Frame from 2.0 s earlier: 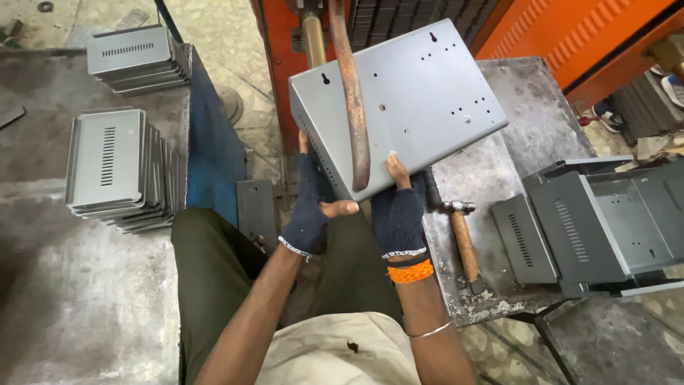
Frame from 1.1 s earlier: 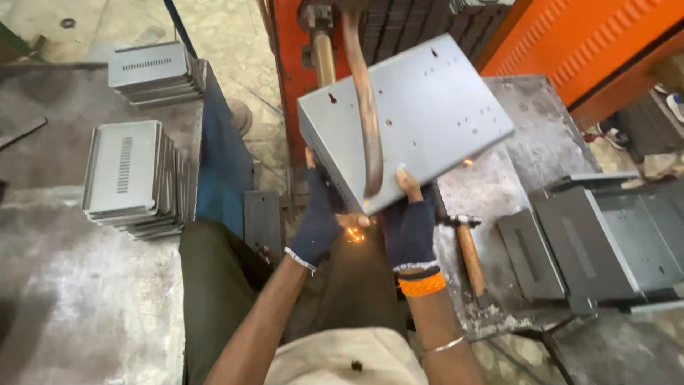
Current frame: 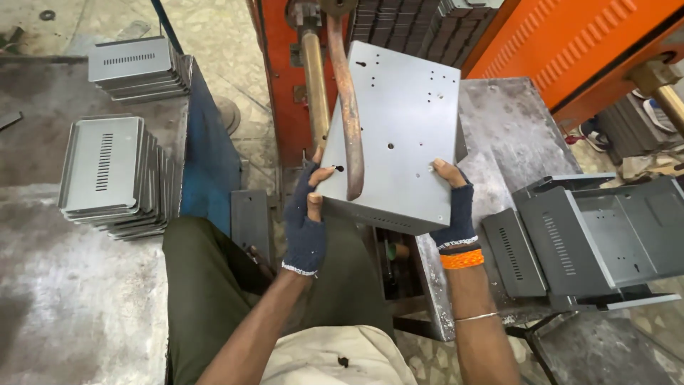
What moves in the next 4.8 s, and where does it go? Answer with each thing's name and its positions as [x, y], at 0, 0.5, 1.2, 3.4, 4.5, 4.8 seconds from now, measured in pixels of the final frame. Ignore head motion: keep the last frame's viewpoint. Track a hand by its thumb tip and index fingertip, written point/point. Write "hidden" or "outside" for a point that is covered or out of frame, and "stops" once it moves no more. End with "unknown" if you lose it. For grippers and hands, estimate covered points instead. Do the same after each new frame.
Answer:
gray metal enclosure with vented ends: [393, 139] [397, 134] [394, 125] [369, 166] [340, 215] [348, 199]
ball-peen hammer with wooden handle: [456, 261] [456, 261] [456, 261] [456, 261] [373, 261] [417, 256]
left hand: [316, 185]/[336, 166] [317, 187]/[336, 170] [365, 202]/[341, 165] [324, 193]/[305, 170] [320, 199]/[298, 203] [327, 206]/[273, 182]
right hand: [444, 165]/[432, 159] [429, 162]/[426, 169] [444, 147]/[437, 147] [403, 199]/[398, 181] [359, 257]/[360, 252] [411, 253]/[431, 237]

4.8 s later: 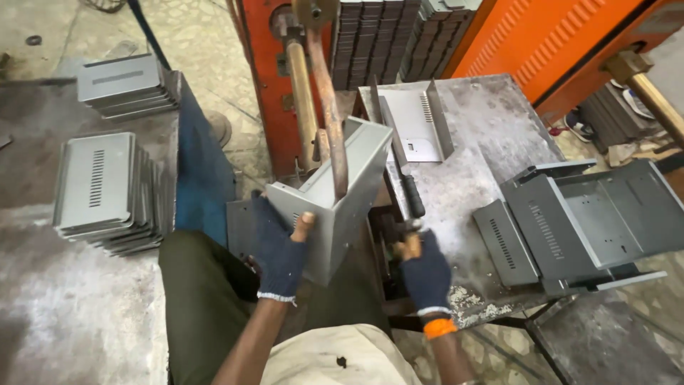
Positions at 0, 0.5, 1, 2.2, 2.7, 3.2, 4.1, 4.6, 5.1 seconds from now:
gray metal enclosure with vented ends: [337, 198] [364, 203] [386, 178] [399, 178] [400, 180] [402, 182] [396, 169] [402, 176] [332, 258]
ball-peen hammer with wooden handle: [408, 251] hidden hidden hidden hidden hidden hidden hidden [452, 260]
left hand: [316, 204]/[263, 185] [321, 182]/[302, 150] [331, 196]/[316, 147] [334, 205]/[321, 161] [336, 202]/[322, 163] [335, 206]/[321, 163] [286, 155]/[325, 160] [263, 172]/[322, 163] [230, 246]/[264, 237]
right hand: [402, 249]/[421, 233] [432, 190]/[438, 176] [358, 151]/[368, 163] [366, 160]/[376, 166] [366, 163]/[375, 168] [365, 164]/[378, 175] [364, 149]/[371, 154] [368, 157]/[376, 163] [404, 228]/[396, 245]

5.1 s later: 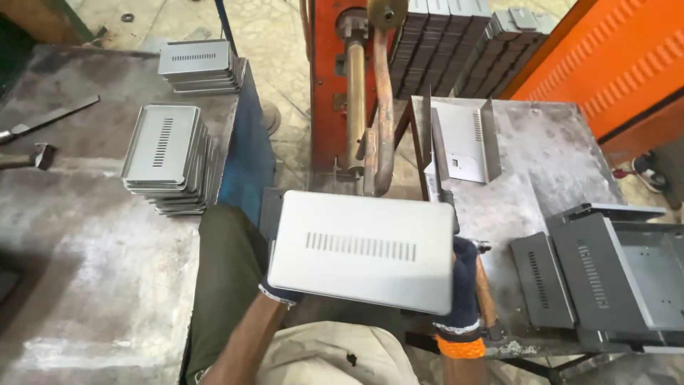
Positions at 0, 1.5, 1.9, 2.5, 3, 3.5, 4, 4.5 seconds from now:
gray metal enclosure with vented ends: [363, 251] [301, 138] [303, 142] [304, 144] [305, 143] [314, 135] [317, 129] [317, 140]
left hand: [269, 222]/[300, 221] [355, 147]/[341, 149] [357, 149]/[341, 150] [355, 153]/[341, 155] [355, 158]/[342, 155] [363, 144]/[351, 141] [370, 143]/[362, 134] [368, 146]/[356, 142]
right hand: [443, 234]/[432, 250] [377, 197]/[398, 156] [373, 207]/[394, 162] [377, 203]/[393, 161] [376, 200]/[392, 164] [440, 168]/[402, 154] [456, 172]/[398, 157] [449, 193]/[394, 172]

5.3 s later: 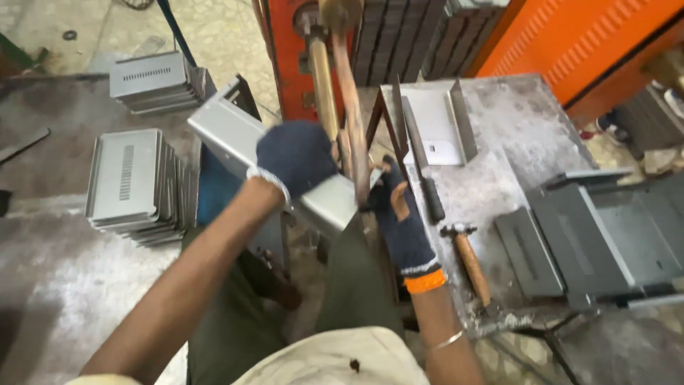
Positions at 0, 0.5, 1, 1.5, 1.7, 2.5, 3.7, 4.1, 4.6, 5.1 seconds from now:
gray metal enclosure with vented ends: [278, 158] [266, 229] [379, 262] [388, 237] [393, 238] [393, 228] [291, 257] [286, 258] [301, 260] [319, 252]
ball-peen hammer with wooden handle: [470, 265] [470, 265] [464, 256] [520, 314] [449, 351] [397, 368] [430, 352] [412, 349] [434, 330] [472, 266]
left hand: [331, 159]/[315, 163] [321, 210]/[305, 224] [311, 227]/[313, 235] [319, 231]/[324, 243] [326, 235]/[332, 253] [330, 239]/[340, 256] [327, 221]/[324, 238] [321, 221]/[319, 241] [317, 225]/[315, 249] [250, 255]/[249, 258]
right hand: [400, 185]/[371, 167] [379, 252]/[375, 185] [449, 238]/[467, 236] [491, 299]/[497, 286] [427, 338]/[436, 286] [383, 360]/[411, 326] [433, 278]/[425, 290] [406, 278]/[401, 290] [419, 272]/[417, 277] [467, 264]/[481, 236]

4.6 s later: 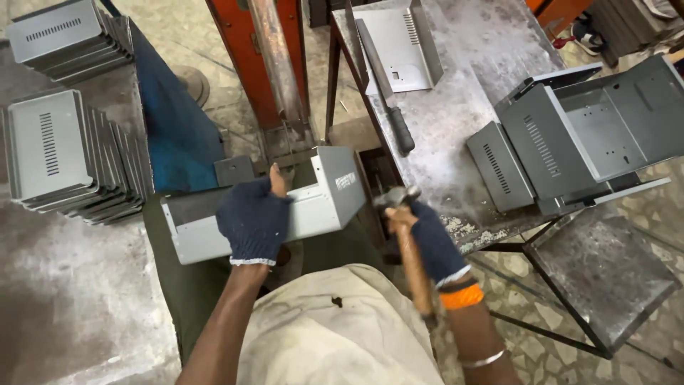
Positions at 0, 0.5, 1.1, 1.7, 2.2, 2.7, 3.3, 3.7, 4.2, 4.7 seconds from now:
gray metal enclosure with vented ends: [265, 209] [290, 201] [296, 214] [390, 225] [387, 228] [555, 211] [629, 113] [635, 108] [627, 110] [637, 109]
ball-peen hammer with wooden handle: [411, 257] [446, 193] stops
left hand: [274, 170]/[279, 196] [216, 215]/[214, 217] [212, 197]/[237, 192] [227, 191]/[296, 175] [257, 174]/[286, 219] [482, 171]/[497, 127] [459, 173]/[465, 150] [533, 168]/[558, 123] [519, 160]/[565, 125] [508, 173]/[560, 132]
right hand: [391, 203]/[390, 210] [441, 191]/[453, 162] [382, 225]/[380, 188] [343, 195]/[383, 223] [346, 202]/[380, 236] [609, 193]/[609, 192] [568, 92]/[584, 81] [566, 105]/[571, 111] [570, 119]/[573, 114] [578, 113]/[576, 118]

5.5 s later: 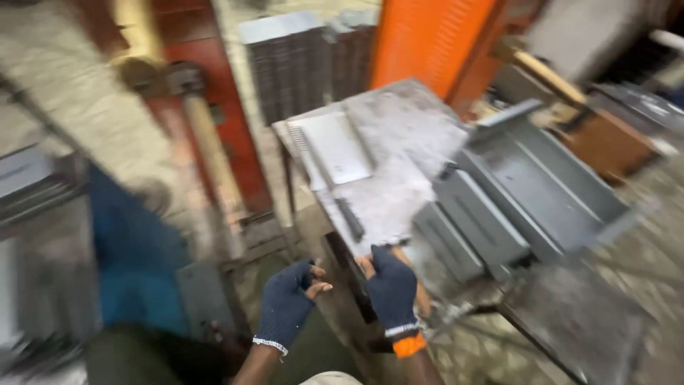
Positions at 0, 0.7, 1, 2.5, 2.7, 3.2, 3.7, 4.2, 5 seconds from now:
bent gray metal chassis with holes: hidden outside outside [85, 237] [142, 230] [141, 215] [170, 166] [337, 199] [303, 213]
gray vented metal end panel: outside outside outside outside [2, 283] [22, 248] [110, 313] [208, 291] [240, 271]
left hand: [324, 289]/[319, 275] outside outside outside [20, 284]/outside [16, 255]/[2, 272] [100, 314]/[140, 283] [189, 282]/[187, 260] [215, 268]/[251, 271]
right hand: [362, 260]/[369, 262] [219, 336]/[229, 331] [192, 337]/[200, 333] [89, 287]/[143, 228] [145, 275]/[186, 230] [135, 268]/[188, 218] [214, 231]/[232, 225] [343, 236]/[348, 214] [306, 264]/[301, 255]

